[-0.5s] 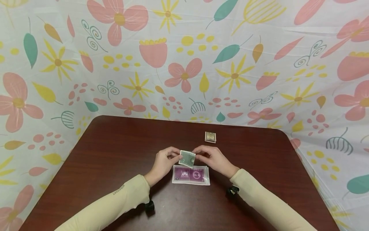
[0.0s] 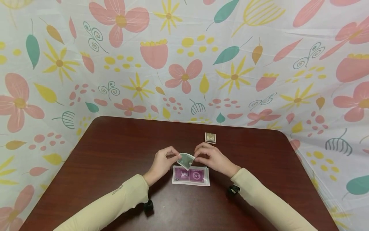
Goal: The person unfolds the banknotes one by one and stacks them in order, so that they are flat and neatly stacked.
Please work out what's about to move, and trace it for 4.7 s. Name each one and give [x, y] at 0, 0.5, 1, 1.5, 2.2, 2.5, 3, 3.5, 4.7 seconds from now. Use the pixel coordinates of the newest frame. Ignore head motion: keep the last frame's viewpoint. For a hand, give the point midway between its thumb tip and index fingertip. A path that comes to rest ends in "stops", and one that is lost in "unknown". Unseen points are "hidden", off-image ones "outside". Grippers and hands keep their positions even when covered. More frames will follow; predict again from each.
green banknote: [186, 161] [190, 157] [189, 158] [190, 168] [190, 174] stops
left hand: [187, 157] [184, 154] [181, 157] [185, 166] [185, 173] stops
right hand: [201, 160] [206, 152] [208, 157] [209, 167] [208, 173] [208, 174] [210, 164] [220, 135] [220, 137]

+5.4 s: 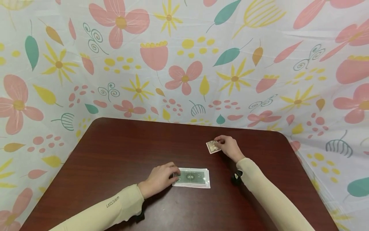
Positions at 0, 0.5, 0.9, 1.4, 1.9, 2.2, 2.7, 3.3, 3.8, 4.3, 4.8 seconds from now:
tan-brown banknote: [213, 146] [212, 152] [209, 157] [198, 170] [194, 170] [189, 164] [189, 163] [192, 166] [193, 168] [191, 167] [190, 174]
left hand: [185, 177] [185, 177] [187, 175] [194, 171] [193, 171] [189, 169] [189, 167] [191, 167] [191, 162] [185, 164] [185, 170]
right hand: [221, 142] [220, 147] [215, 153] [202, 164] [198, 163] [200, 159] [200, 161] [203, 164] [205, 164] [209, 164] [208, 171]

